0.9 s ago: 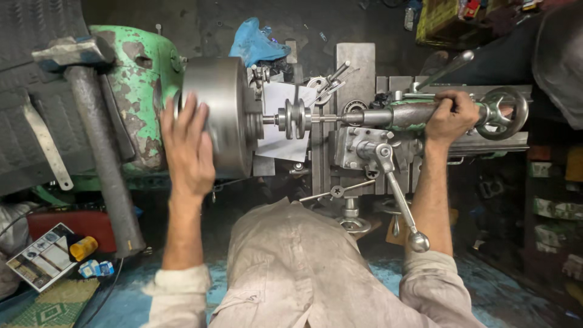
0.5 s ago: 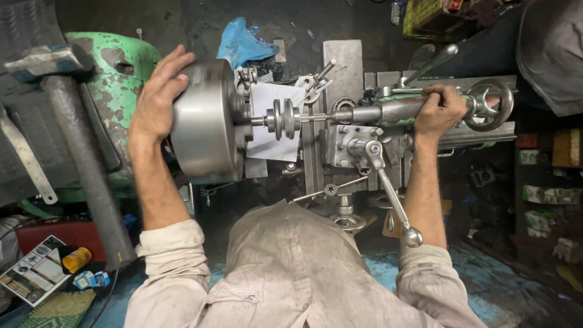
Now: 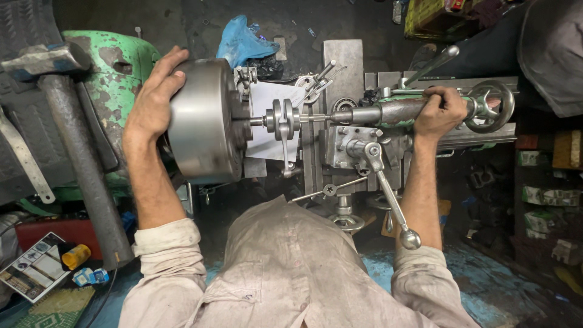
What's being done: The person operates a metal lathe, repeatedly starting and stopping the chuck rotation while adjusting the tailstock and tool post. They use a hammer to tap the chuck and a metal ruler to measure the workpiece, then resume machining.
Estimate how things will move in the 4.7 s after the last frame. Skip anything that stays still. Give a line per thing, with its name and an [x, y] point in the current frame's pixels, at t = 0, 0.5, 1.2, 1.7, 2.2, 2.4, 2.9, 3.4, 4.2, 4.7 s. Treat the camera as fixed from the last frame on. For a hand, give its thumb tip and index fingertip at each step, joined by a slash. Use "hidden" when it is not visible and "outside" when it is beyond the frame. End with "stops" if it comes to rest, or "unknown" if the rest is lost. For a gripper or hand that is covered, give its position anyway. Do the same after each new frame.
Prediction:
sledgehammer with dark handle: [76, 138] [76, 138] [76, 138] [76, 138] [76, 138] [76, 138] [76, 138] [81, 142] [274, 180] [457, 237]
left hand: [179, 76]/[185, 52] [178, 74]/[186, 53] [179, 74]/[187, 53] [177, 80]/[177, 57] [201, 180]/[185, 167] [180, 130]/[171, 105] [178, 125]/[157, 124] [137, 212]/[114, 213] [266, 231]/[247, 211] [180, 150]/[175, 140]
right hand: [436, 95]/[428, 93] [437, 95]/[428, 92] [436, 96]/[428, 93] [436, 97]/[428, 94] [436, 96]/[428, 94] [436, 96]/[428, 94] [436, 96]/[428, 94] [437, 91]/[436, 83] [256, 224]/[251, 177] [446, 230]/[438, 200]

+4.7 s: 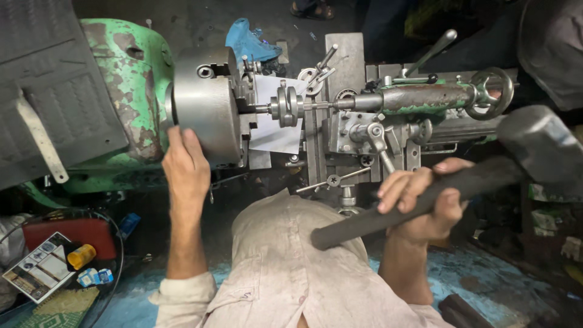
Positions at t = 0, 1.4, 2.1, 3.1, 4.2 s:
sledgehammer with dark handle: [460, 185] [460, 173] [453, 171] [451, 169] [450, 167]
left hand: [189, 130]/[184, 122] [184, 190]/[163, 184] [201, 196]/[165, 187] [184, 55]/[194, 44] [183, 54]/[197, 45]
right hand: [450, 195]/[441, 167] [443, 195]/[435, 171] [434, 191]/[427, 169] [434, 190]/[429, 168] [431, 188]/[428, 167]

